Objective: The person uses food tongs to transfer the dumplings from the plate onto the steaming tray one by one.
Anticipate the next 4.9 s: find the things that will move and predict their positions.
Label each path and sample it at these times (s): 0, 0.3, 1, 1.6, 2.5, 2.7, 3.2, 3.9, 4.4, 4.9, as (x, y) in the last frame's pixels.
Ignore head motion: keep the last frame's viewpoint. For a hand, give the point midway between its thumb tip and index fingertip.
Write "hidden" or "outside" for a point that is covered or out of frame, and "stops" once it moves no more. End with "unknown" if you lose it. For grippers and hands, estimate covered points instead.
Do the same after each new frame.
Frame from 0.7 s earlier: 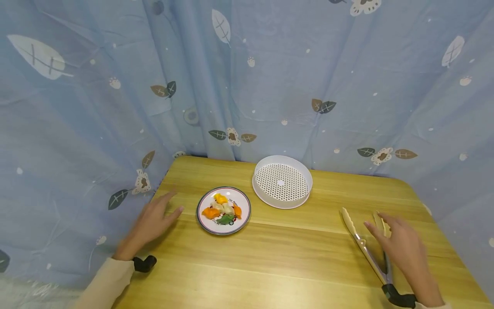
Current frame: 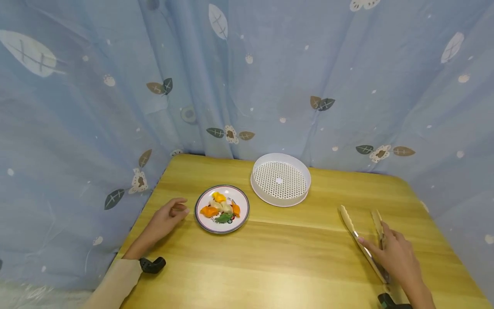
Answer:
metal food tongs with cream tips: (369, 244) (369, 244) (371, 244) (371, 240) (358, 227) (353, 226) (342, 225) (323, 223) (310, 222) (295, 223)
left hand: (185, 204) (189, 206) (195, 209) (198, 210) stops
right hand: (372, 230) (372, 233) (373, 246) (370, 246) (358, 232) (350, 233) (339, 234) (321, 229) (310, 231) (297, 234)

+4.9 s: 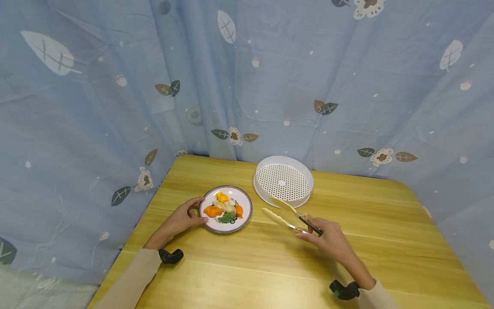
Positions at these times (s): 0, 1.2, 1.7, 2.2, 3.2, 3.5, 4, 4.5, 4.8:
metal food tongs with cream tips: (298, 223) (272, 224) (272, 220) (269, 218) (271, 215) (274, 212) (282, 203) (295, 191) (301, 188)
orange dumpling: (239, 209) (239, 209) (239, 209) (239, 209) (242, 204) (245, 198) (255, 187) (271, 173) (280, 169)
right hand: (300, 235) (273, 231) (273, 226) (271, 227) (271, 223) (274, 218) (285, 207) (298, 197) (304, 192)

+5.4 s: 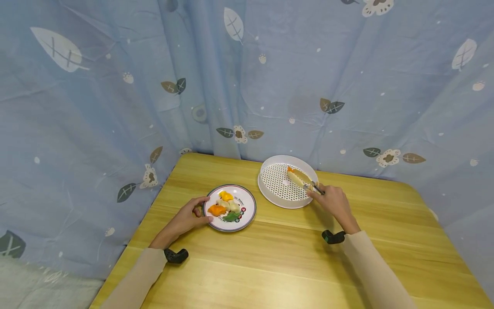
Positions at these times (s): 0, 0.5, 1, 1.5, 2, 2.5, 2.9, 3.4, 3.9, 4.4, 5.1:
metal food tongs with cream tips: (310, 185) (309, 184) (308, 187) (300, 193) (286, 203) (276, 213) (270, 219) (268, 225) (264, 223) (259, 220) (258, 221)
right hand: (311, 192) (310, 192) (309, 190) (300, 203) (290, 216) (281, 225) (274, 231) (271, 233) (264, 227) (261, 224) (260, 226)

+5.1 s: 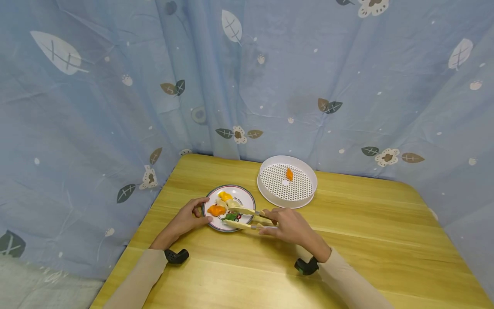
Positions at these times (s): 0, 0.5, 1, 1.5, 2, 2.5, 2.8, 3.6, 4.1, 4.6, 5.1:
metal food tongs with cream tips: (257, 221) (256, 222) (264, 217) (270, 209) (282, 200) (290, 192) (294, 188) (298, 184) (297, 184) (294, 183) (285, 195)
green dumpling: (231, 216) (232, 216) (238, 208) (245, 197) (259, 185) (270, 177) (275, 172) (282, 173) stops
right hand: (259, 226) (259, 227) (268, 226) (273, 219) (283, 204) (292, 196) (295, 192) (297, 188) (297, 188) (292, 186) (282, 198)

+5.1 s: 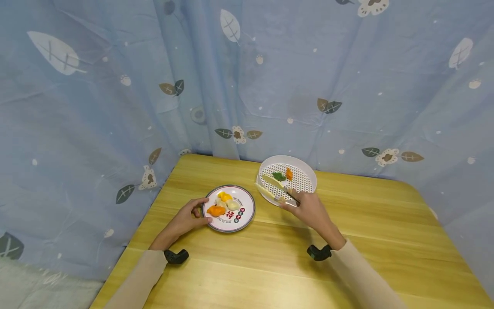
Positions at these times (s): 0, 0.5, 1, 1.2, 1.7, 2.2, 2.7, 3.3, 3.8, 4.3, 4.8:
metal food tongs with cream tips: (284, 195) (274, 206) (268, 212) (265, 213) (262, 214) (257, 216) (257, 216) (262, 215) (267, 211) (276, 203) (286, 196)
white dumpling: (233, 205) (233, 205) (233, 205) (233, 205) (233, 205) (234, 205) (234, 205) (237, 203) (242, 198) (252, 187) (263, 180)
right hand: (282, 198) (273, 210) (272, 224) (269, 224) (266, 225) (261, 224) (259, 222) (263, 222) (268, 220) (277, 208) (285, 200)

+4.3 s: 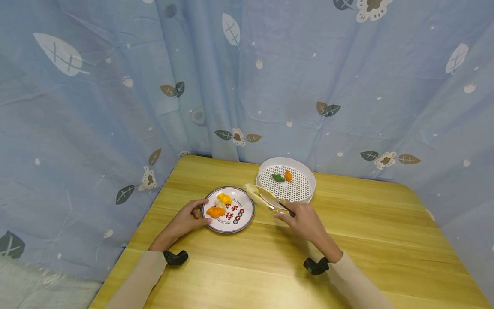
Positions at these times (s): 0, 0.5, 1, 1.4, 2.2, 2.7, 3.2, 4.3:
metal food tongs with cream tips: (276, 204) (285, 198) (290, 194) (291, 193) (291, 192) (292, 192) (287, 192) (259, 206)
white dumpling: (251, 189) (263, 182) (271, 178) stops
right hand: (276, 209) (284, 202) (291, 198) (293, 197) (292, 196) (294, 195) (286, 197) (264, 219)

